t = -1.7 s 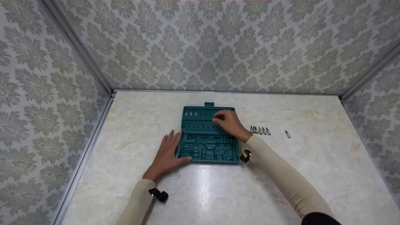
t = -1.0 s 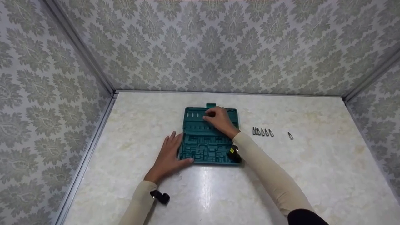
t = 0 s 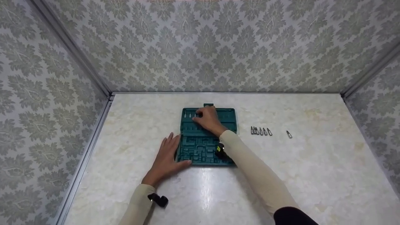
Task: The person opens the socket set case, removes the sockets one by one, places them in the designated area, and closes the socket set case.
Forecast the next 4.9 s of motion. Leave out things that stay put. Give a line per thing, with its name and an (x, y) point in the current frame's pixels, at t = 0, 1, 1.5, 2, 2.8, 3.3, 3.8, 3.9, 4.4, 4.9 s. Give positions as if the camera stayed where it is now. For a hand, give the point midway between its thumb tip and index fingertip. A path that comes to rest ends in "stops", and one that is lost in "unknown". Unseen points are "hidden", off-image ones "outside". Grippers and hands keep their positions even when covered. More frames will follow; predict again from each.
small silver bit socket: (195, 116) (195, 115) (195, 114) (207, 110) (218, 117) (229, 122) (246, 127) (250, 128) (263, 133) (273, 135)
right hand: (191, 114) (191, 113) (192, 111) (203, 110) (214, 117) (224, 121) (241, 126) (245, 128) (258, 132) (269, 133)

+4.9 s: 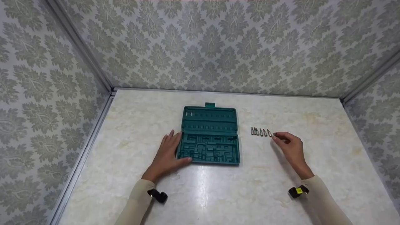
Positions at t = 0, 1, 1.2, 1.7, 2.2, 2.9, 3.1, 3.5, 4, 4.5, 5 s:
right hand: (269, 134) (270, 133) (270, 133) (269, 132) (269, 132) (265, 127) (259, 127) (244, 125) (221, 120) (205, 116) (195, 113)

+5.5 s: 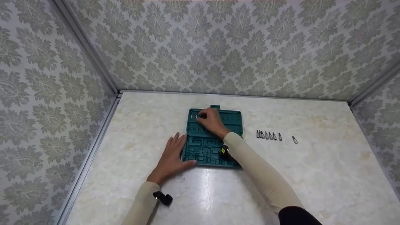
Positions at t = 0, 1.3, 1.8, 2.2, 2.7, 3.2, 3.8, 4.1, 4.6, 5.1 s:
small silver bit socket: (196, 116) (197, 116) (197, 114) (197, 114) (205, 109) (222, 115) (232, 121) (237, 126) (252, 130) (267, 134)
right hand: (194, 115) (193, 116) (193, 114) (193, 114) (201, 110) (217, 115) (227, 122) (232, 125) (247, 130) (263, 133)

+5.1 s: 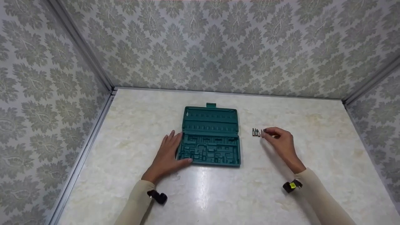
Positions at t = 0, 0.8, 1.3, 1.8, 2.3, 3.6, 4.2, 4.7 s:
small silver bit socket: (263, 132) (279, 134) stops
right hand: (259, 131) (273, 134) (275, 135) (275, 134) (274, 134) (242, 126) (219, 119) (206, 114)

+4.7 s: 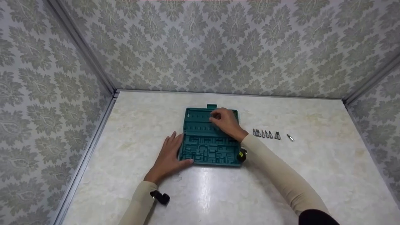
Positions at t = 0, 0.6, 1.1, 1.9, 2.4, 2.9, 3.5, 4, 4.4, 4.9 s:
small silver bit socket: (188, 115) (188, 115) (188, 115) (188, 115) (188, 115) (188, 113) (189, 112) (201, 109) (211, 112) (220, 119)
right hand: (206, 115) (193, 113) (188, 114) (186, 114) (185, 114) (185, 113) (184, 112) (197, 110) (208, 112) (215, 120)

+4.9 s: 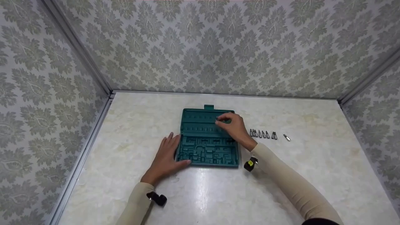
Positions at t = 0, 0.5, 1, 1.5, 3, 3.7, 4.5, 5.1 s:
small silver bit socket: (217, 120) (230, 125) (247, 128) (263, 128) (284, 135) (280, 136) (281, 138) hidden
right hand: (213, 120) (225, 126) (242, 128) (257, 128) (280, 135) (277, 137) (280, 137) (262, 126)

